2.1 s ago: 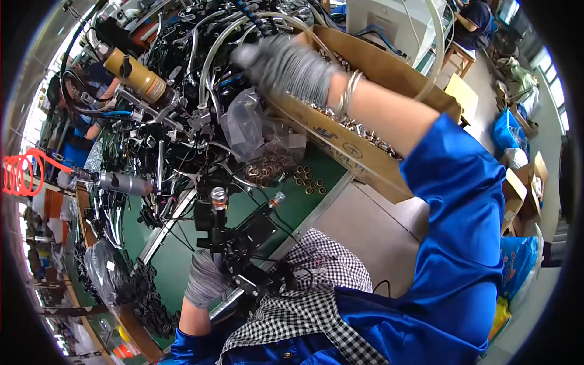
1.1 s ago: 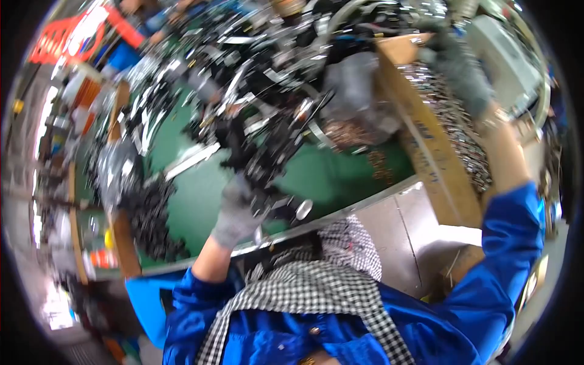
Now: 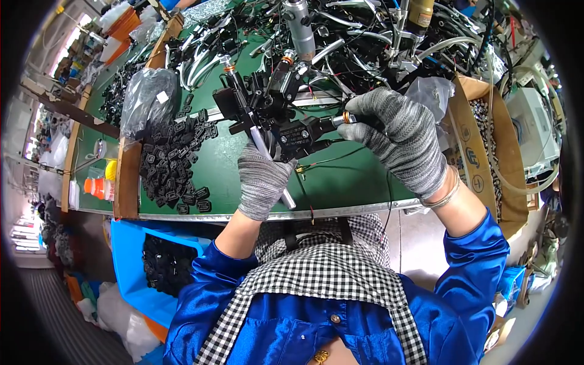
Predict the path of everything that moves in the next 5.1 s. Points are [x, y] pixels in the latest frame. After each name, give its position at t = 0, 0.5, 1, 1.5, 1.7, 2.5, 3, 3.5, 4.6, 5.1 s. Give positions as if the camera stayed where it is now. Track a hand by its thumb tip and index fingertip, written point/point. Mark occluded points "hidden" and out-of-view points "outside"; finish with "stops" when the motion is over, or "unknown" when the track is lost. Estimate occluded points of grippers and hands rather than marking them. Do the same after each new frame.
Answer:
bunch of black brake lever assemblies: [269, 117] [255, 112] [260, 115] [250, 112] [248, 114] [257, 114] [161, 29] [193, 34] hidden hidden
small silver bolt: [343, 119] [332, 112] [334, 114] [325, 113] [321, 111] [319, 121] hidden hidden hidden hidden
black brake assembly with silver lever: hidden hidden hidden hidden hidden hidden [262, 88] [262, 88] [274, 97] [290, 147]
left hand: [297, 161]/[270, 132] [283, 150]/[255, 124] [284, 155]/[258, 131] [266, 141]/[244, 127] [268, 142]/[244, 124] [266, 144]/[250, 132] [180, 43]/[174, 45] [190, 40]/[179, 42] [281, 78]/[267, 70] [281, 122]/[279, 120]
right hand: [346, 132]/[351, 111] [337, 120]/[345, 107] [343, 123]/[344, 104] [325, 107]/[340, 106] [329, 100]/[341, 95] [319, 99]/[327, 113] [330, 193]/[332, 187] [336, 218]/[337, 214] [326, 206]/[329, 197] [300, 155]/[304, 125]

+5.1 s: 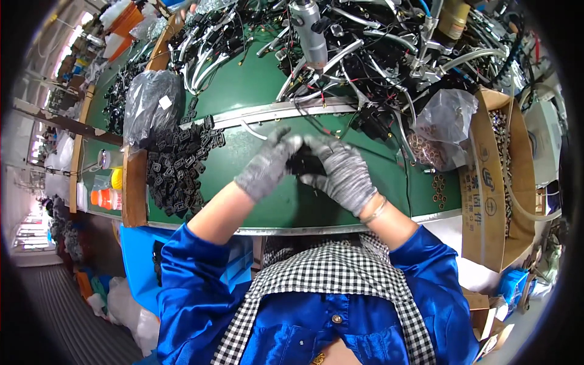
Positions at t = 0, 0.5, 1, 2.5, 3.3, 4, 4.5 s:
black brake assembly with silver lever: [301, 160] [345, 166] [345, 166] [373, 199] [349, 195] [343, 190] [343, 190]
black brake assembly with silver lever: hidden [295, 85] [295, 161] [333, 156] stops
black brake assembly with silver lever: [374, 119] [374, 119] [369, 125] [336, 122] stops
left hand: [291, 134]/[289, 128] [317, 73]/[308, 64] [281, 148]/[273, 142] [333, 184]/[330, 160] [324, 211]/[321, 203] [262, 177]/[251, 163] [219, 182]/[206, 176]
right hand: [311, 172]/[316, 140] [362, 145]/[367, 145] [370, 135]/[381, 119] [377, 210]/[377, 176] [362, 211]/[358, 188] [292, 174]/[280, 156] [231, 143]/[233, 132]

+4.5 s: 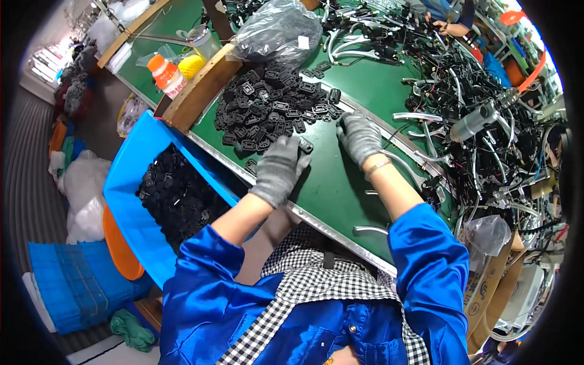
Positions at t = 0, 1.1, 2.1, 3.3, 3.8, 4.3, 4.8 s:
black reservoir cap: [341, 121] [415, 194] [440, 213] [439, 220] [444, 219] [445, 216] [445, 224]
black rubber gasket: [306, 146] [408, 190] [437, 211] [437, 218] [442, 217] [443, 216] [443, 222]
left hand: [307, 154]/[298, 139] [406, 191]/[406, 179] [432, 213]/[437, 201] [432, 222]/[442, 208] [437, 219]/[440, 207] [438, 221]/[444, 204] [438, 226]/[446, 211]
right hand: [339, 130]/[345, 121] [429, 195]/[426, 185] [444, 221]/[450, 211] [453, 223]/[441, 220] [451, 227]/[454, 217] [449, 225]/[452, 217] [442, 235]/[455, 224]

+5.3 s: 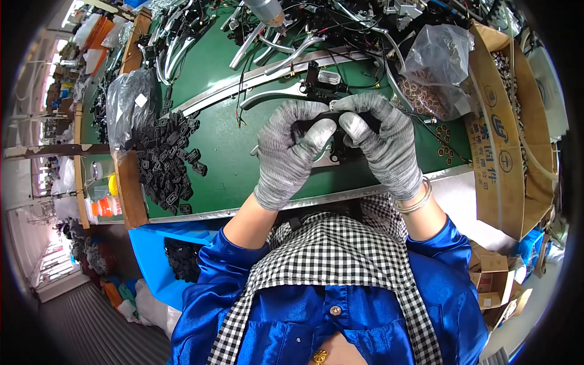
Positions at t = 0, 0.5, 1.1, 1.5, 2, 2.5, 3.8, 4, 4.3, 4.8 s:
black reservoir cap: [333, 117] [333, 74] [330, 76] [326, 77] [328, 77] [326, 76] hidden hidden hidden hidden
black reservoir cap: hidden hidden hidden hidden hidden hidden [196, 149] [212, 139] [218, 118] [260, 120]
left hand: [327, 125]/[322, 109] [299, 93]/[292, 85] [305, 102]/[296, 92] [303, 102]/[295, 93] [304, 103]/[297, 93] [304, 103]/[296, 92] [197, 239]/[191, 234] [197, 215]/[188, 207] [206, 159]/[197, 149] [181, 148]/[172, 142]
right hand: [346, 118]/[343, 108] [331, 70]/[335, 70] [330, 71]/[329, 61] [332, 78]/[326, 65] [330, 81]/[321, 68] [332, 76]/[320, 64] [199, 148]/[192, 142] [211, 140]/[208, 134] [214, 117]/[214, 112] [260, 116]/[255, 108]

